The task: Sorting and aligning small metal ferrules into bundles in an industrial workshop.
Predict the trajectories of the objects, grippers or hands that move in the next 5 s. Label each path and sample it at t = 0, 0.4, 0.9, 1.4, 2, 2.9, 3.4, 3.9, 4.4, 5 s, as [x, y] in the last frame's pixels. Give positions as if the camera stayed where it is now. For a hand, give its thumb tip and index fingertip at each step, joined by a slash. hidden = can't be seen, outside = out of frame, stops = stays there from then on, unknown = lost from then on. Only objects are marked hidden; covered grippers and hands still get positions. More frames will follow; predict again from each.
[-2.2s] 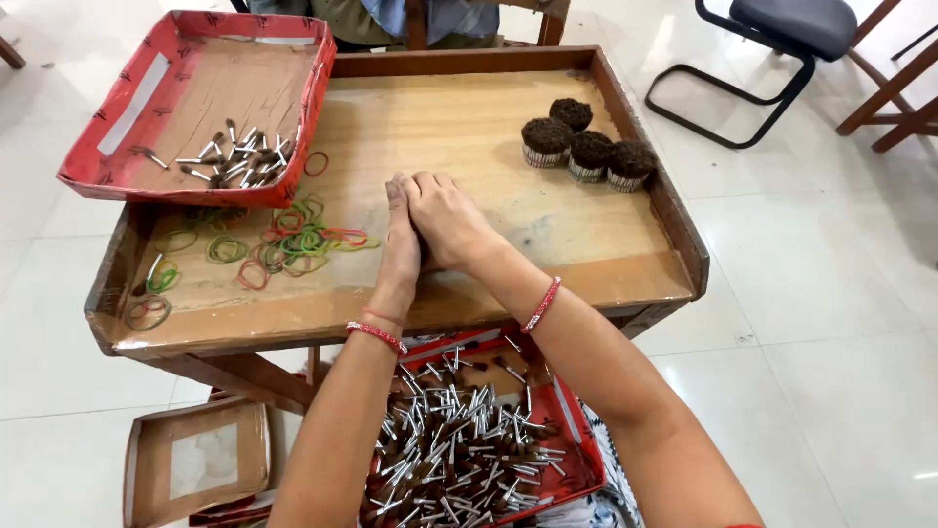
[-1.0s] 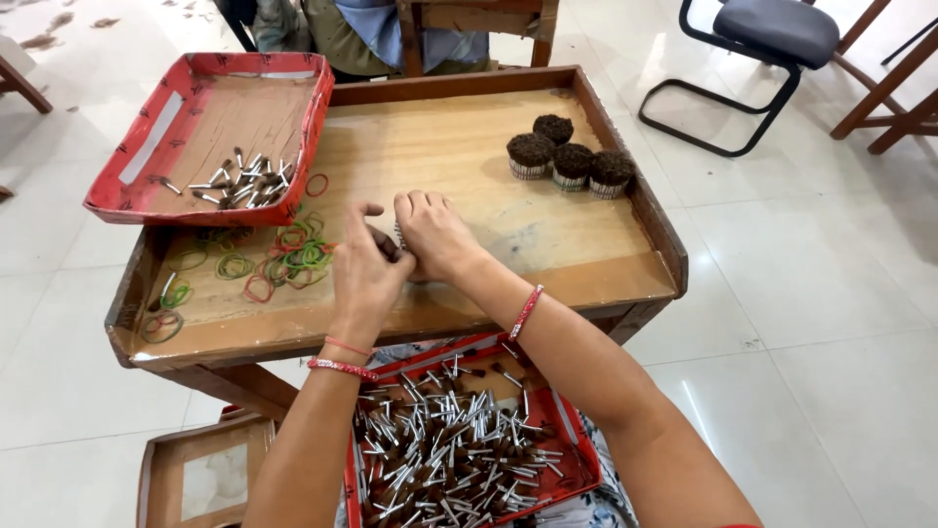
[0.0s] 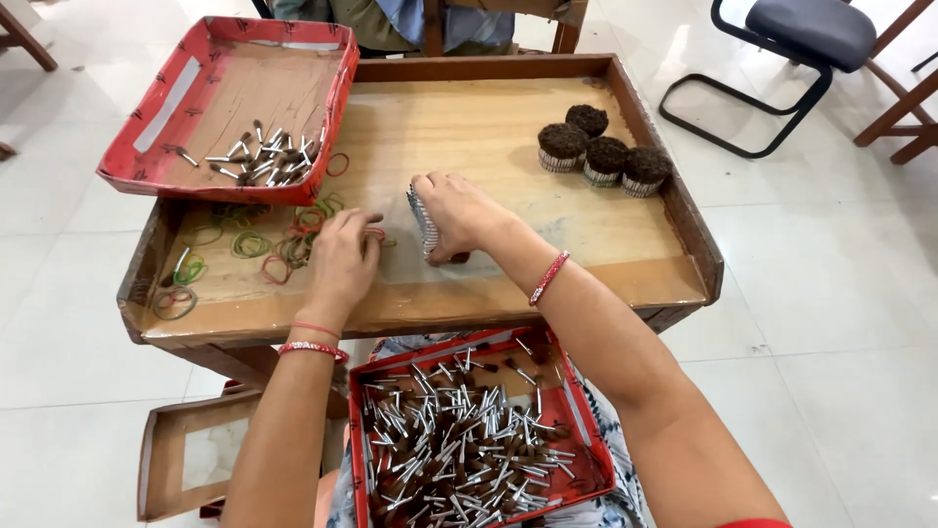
handful of metal ferrules with brown bristles: hidden hidden hidden hidden hidden [443, 252] [460, 314] [453, 408] [449, 400] hidden
left hand: [372, 237]/[377, 218] [319, 242]/[312, 233] [346, 288]/[347, 276] [368, 339]/[368, 326] [343, 439]/[345, 424] [351, 452]/[349, 439] [423, 401]/[379, 339] [476, 437]/[458, 361] [389, 365]/[418, 347] [478, 372]/[477, 343]
right hand: [434, 260]/[418, 185] [440, 273]/[413, 165] [404, 282]/[420, 180] [398, 291]/[413, 187] [437, 269]/[426, 220] [446, 272]/[444, 238] [445, 323]/[434, 310] [445, 383]/[432, 378] [471, 367]/[445, 362] [481, 365]/[448, 354]

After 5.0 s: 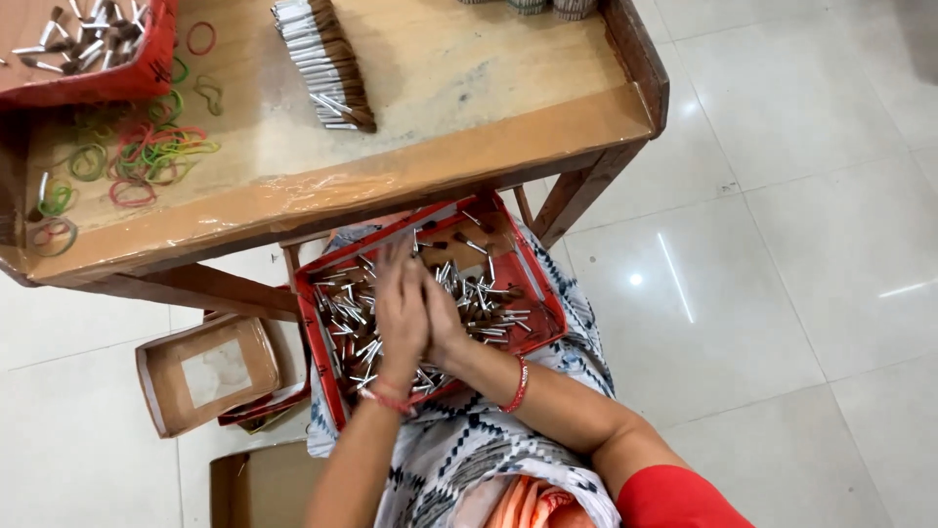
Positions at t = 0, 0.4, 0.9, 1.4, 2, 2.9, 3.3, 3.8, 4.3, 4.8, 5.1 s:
left hand: [416, 269]/[414, 239] [410, 273]/[406, 247] [401, 279]/[395, 255] [395, 274]/[387, 249] [414, 281]/[412, 254] [395, 267]/[385, 241] [418, 275]/[413, 250] [424, 276]/[424, 250] [424, 275]/[419, 250] [426, 276]/[422, 251] [422, 263]/[417, 236]
right hand: [423, 260]/[389, 254] [429, 266]/[404, 261] [422, 282]/[399, 274] [412, 276]/[388, 270] [411, 273]/[386, 266] [414, 270]/[389, 269] [422, 275]/[397, 269] [430, 272]/[408, 264] [422, 273]/[407, 262] [427, 271]/[399, 270] [437, 274]/[413, 268]

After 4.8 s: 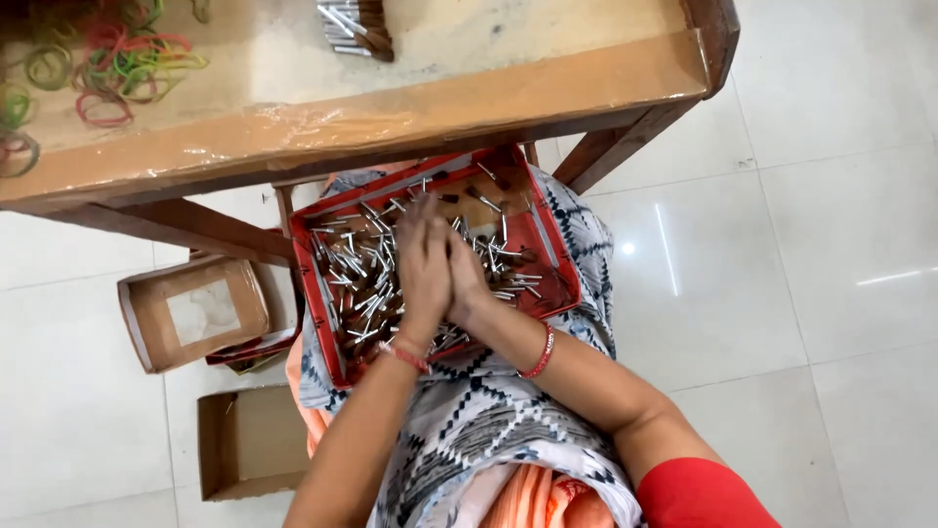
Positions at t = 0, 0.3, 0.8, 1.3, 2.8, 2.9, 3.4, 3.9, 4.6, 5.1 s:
left hand: [440, 227]/[436, 199] [436, 213]/[431, 182] [440, 211]/[438, 185] [443, 218]/[438, 191] [434, 207]/[426, 176] [438, 209]/[429, 176] [443, 213]/[441, 187] [450, 220]/[443, 191] [443, 215]/[436, 187] [457, 227]/[453, 199]
right hand: [440, 222]/[407, 218] [449, 225]/[422, 217] [453, 222]/[427, 212] [448, 223]/[425, 213] [469, 226]/[440, 214] [461, 225]/[431, 220] [460, 223]/[425, 210] [455, 227]/[431, 217] [470, 229]/[440, 219] [469, 225]/[446, 212]

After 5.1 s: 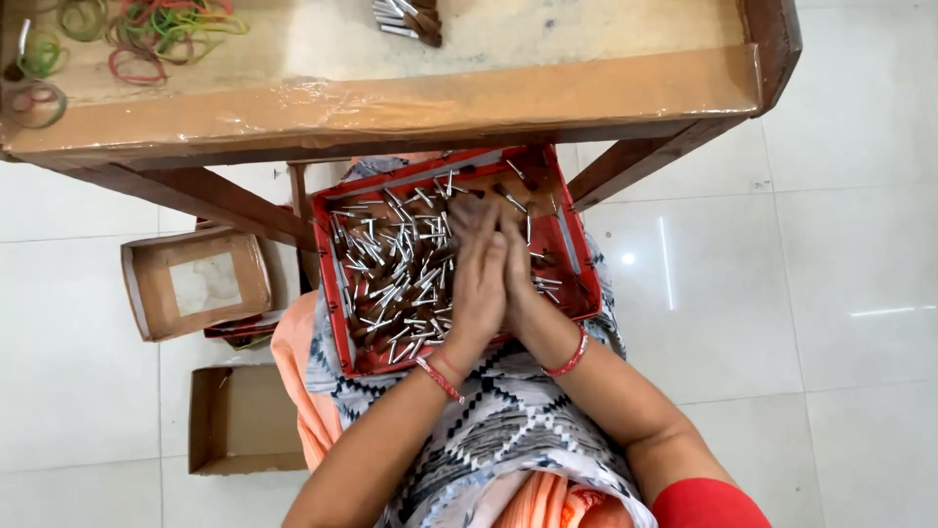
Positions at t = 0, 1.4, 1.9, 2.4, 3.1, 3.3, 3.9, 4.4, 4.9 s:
left hand: [481, 220]/[478, 190] [497, 237]/[493, 204] [496, 232]/[490, 198] [490, 219]/[483, 185] [467, 209]/[466, 178] [491, 226]/[492, 194] [468, 207]/[467, 175] [474, 215]/[473, 186] [482, 232]/[484, 200]
right hand: [491, 219]/[467, 203] [496, 223]/[466, 213] [494, 221]/[462, 208] [499, 226]/[471, 210] [482, 224]/[452, 221] [474, 218]/[449, 213] [479, 220]/[446, 218] [470, 228]/[445, 224] [480, 226]/[454, 212]

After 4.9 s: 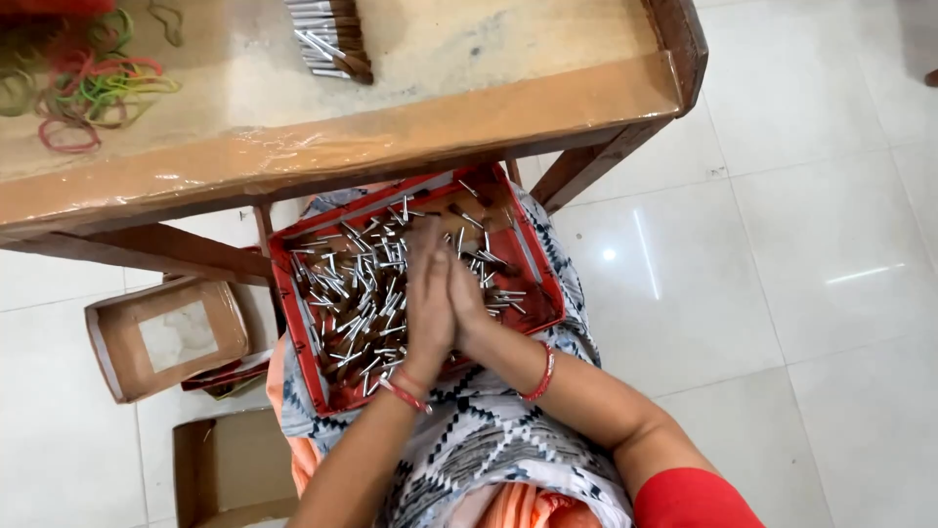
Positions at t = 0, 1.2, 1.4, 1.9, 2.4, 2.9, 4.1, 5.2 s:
left hand: [440, 258]/[440, 227] [363, 277]/[392, 212] [356, 295]/[388, 223] [433, 288]/[441, 241] [401, 263]/[396, 227] [386, 264]/[375, 230] [464, 277]/[458, 259] [443, 305]/[449, 288]
right hand: [440, 252]/[415, 241] [444, 266]/[407, 254] [450, 272]/[402, 259] [435, 246]/[402, 224] [417, 246]/[396, 240] [409, 261]/[387, 257] [526, 299]/[517, 276] [460, 322]/[479, 292]

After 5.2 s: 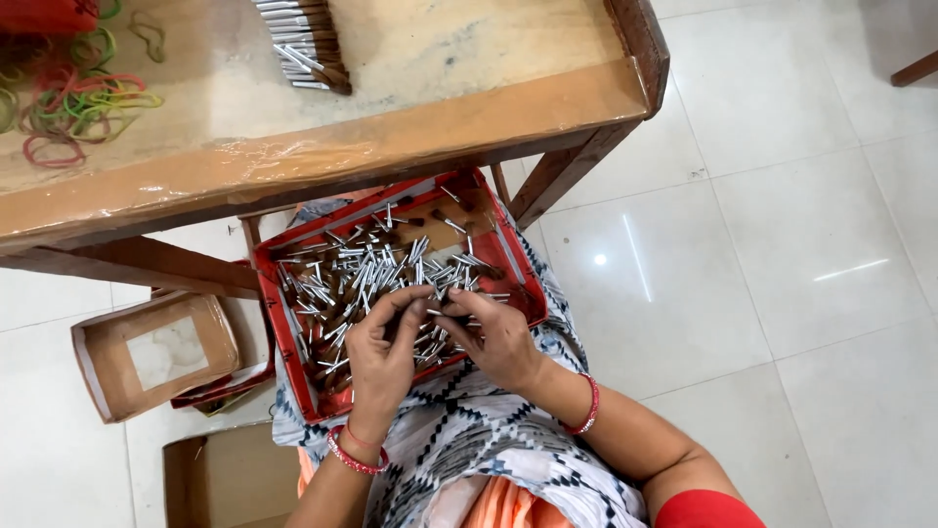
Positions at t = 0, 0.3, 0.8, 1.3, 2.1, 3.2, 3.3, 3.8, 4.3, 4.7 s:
handful of metal ferrules with brown bristles: hidden hidden hidden hidden hidden [297, 77] [302, 78] [355, 100] [389, 258] [370, 265]
left hand: [422, 306]/[428, 290] [397, 295]/[415, 286] [373, 297]/[389, 324] [430, 311]/[439, 316] [352, 306]/[348, 310] [367, 316]/[366, 316] [362, 314]/[359, 317] [353, 228]/[231, 129] [415, 288]/[400, 195] [317, 245]/[326, 205]
right hand: [441, 324]/[456, 293] [443, 326]/[462, 297] [451, 324]/[462, 271] [448, 331]/[431, 294] [383, 207]/[374, 179] [314, 93]/[296, 57] [324, 107]/[295, 47] [335, 107]/[318, 94] [369, 257]/[355, 241] [372, 227]/[361, 227]

